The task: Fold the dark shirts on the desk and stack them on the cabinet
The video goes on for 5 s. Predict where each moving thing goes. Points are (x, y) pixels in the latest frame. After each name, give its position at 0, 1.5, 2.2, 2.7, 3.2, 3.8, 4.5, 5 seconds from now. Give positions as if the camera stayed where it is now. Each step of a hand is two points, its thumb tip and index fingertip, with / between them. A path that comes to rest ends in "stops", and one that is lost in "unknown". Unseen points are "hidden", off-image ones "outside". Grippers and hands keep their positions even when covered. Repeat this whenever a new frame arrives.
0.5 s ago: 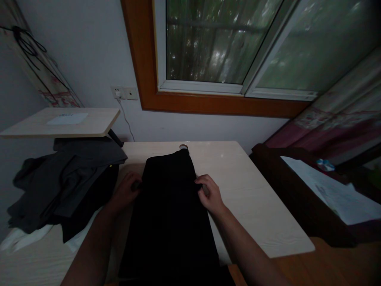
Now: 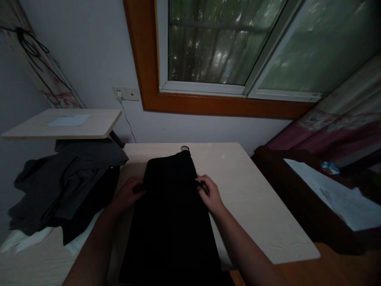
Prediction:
black garment: (171, 214) (169, 197) (170, 197) (169, 175) (169, 175) (171, 178) stops
left hand: (145, 190)/(144, 186) (148, 158)/(145, 153) (147, 184)/(139, 170) (149, 170)/(144, 158) (141, 205)/(138, 185) (138, 213)/(140, 198) (166, 180)/(169, 169) (143, 181)/(148, 171)
right hand: (199, 188)/(196, 183) (191, 156)/(187, 155) (194, 175)/(195, 165) (192, 162)/(192, 155) (197, 197)/(196, 180) (207, 205)/(203, 201) (170, 180)/(171, 168) (195, 180)/(193, 169)

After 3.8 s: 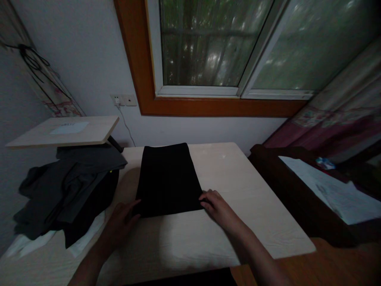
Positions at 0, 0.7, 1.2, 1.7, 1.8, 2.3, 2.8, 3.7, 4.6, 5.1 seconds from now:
black garment: (168, 180) (168, 180) (168, 180) (168, 180) (168, 180) (168, 180) (168, 180) (168, 180) (168, 180) (170, 193)
left hand: (137, 214)/(139, 201) (164, 182)/(166, 171) (141, 183)/(146, 173) (135, 185)/(145, 176) (135, 186)/(146, 177) (136, 187)/(146, 179) (135, 185)/(145, 180) (139, 186)/(147, 180) (143, 197)/(152, 186) (135, 223)/(144, 205)
right hand: (203, 204)/(199, 201) (168, 181)/(168, 169) (192, 180)/(190, 170) (200, 178)/(193, 172) (201, 179)/(193, 173) (202, 180)/(192, 175) (201, 180)/(192, 175) (201, 181)/(193, 177) (197, 190)/(191, 185) (207, 202)/(200, 200)

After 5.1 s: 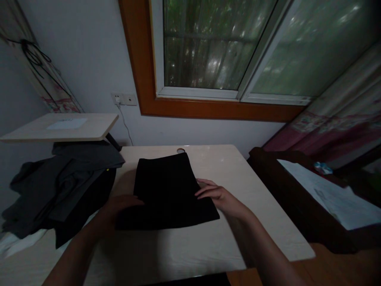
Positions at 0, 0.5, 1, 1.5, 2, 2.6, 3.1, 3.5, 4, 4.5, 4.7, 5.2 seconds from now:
black garment: (167, 193) (166, 181) (166, 183) stops
left hand: (131, 222)/(141, 205) (140, 175)/(136, 167) (142, 180)/(132, 166) (140, 177)/(135, 163) (164, 179)/(165, 168) (140, 174)/(142, 167) (135, 174)/(138, 168) stops
right hand: (205, 202)/(198, 200) (195, 171)/(196, 176) (193, 179)/(197, 167) (196, 176)/(198, 165) (169, 177)/(170, 166) (192, 173)/(191, 164) (201, 171)/(196, 168) (199, 172)/(194, 169) (199, 172)/(194, 171) (195, 172)/(190, 169) (181, 175)/(177, 171) (179, 178)/(175, 174)

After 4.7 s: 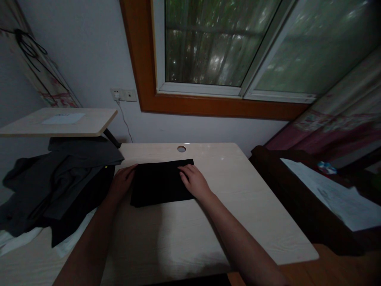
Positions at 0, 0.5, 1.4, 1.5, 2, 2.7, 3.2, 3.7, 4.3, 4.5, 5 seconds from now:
black garment: (166, 183) (166, 183) (166, 183) (166, 183) (166, 183) (166, 183) (166, 183) (166, 182) (165, 184) (166, 185) (167, 198)
left hand: (134, 172)/(137, 165) (134, 172)/(138, 165) (134, 172)/(138, 165) (134, 172)/(138, 165) (134, 172)/(138, 165) (136, 172)/(139, 165) (136, 172)/(140, 166) (138, 176)/(141, 165) (140, 172)/(137, 163) (142, 176)/(140, 165) (144, 176)/(144, 168)
right hand: (182, 173)/(177, 169) (180, 177)/(176, 172) (181, 178)/(176, 173) (181, 178)/(177, 174) (186, 175)/(183, 173) (193, 169)/(190, 163) (191, 169)/(189, 162) (191, 169)/(190, 161) (189, 173)/(190, 165) (187, 181)/(189, 165) (193, 175)/(193, 167)

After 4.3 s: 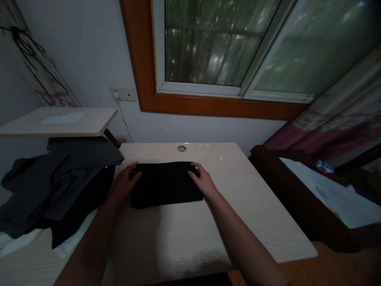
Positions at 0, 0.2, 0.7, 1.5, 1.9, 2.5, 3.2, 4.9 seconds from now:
black garment: (166, 184) (166, 185) (168, 197) (168, 198) (169, 198) (169, 198) (169, 197) (165, 205)
left hand: (140, 172)/(138, 163) (143, 176)/(140, 165) (144, 176)/(144, 168) (140, 176)/(140, 168) (141, 175)/(143, 167) (157, 187)/(156, 176) (146, 223)/(157, 203) (144, 175)/(138, 168)
right hand: (189, 173)/(191, 165) (188, 181)/(189, 165) (194, 175)/(194, 167) (195, 172)/(197, 171) (193, 172)/(191, 166) (173, 188)/(171, 174) (189, 177)/(184, 171) (175, 180)/(180, 180)

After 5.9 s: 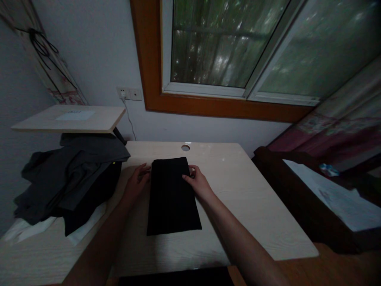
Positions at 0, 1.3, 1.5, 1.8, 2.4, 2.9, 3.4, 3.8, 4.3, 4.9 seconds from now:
black garment: (172, 194) (173, 194) (180, 192) (192, 189) (217, 187) (219, 187) (221, 186) (239, 183) (254, 182) (254, 181)
left hand: (148, 174)/(147, 164) (137, 170)/(138, 168) (137, 171)/(138, 168) stops
right hand: (184, 176)/(188, 167) (146, 202)/(149, 198) (155, 198)/(156, 195) (169, 194)/(167, 189) (195, 185)/(195, 185) (174, 182)/(178, 168) (190, 174)/(194, 161) (210, 168)/(211, 162) (227, 164)/(225, 160) (220, 167)/(221, 156)

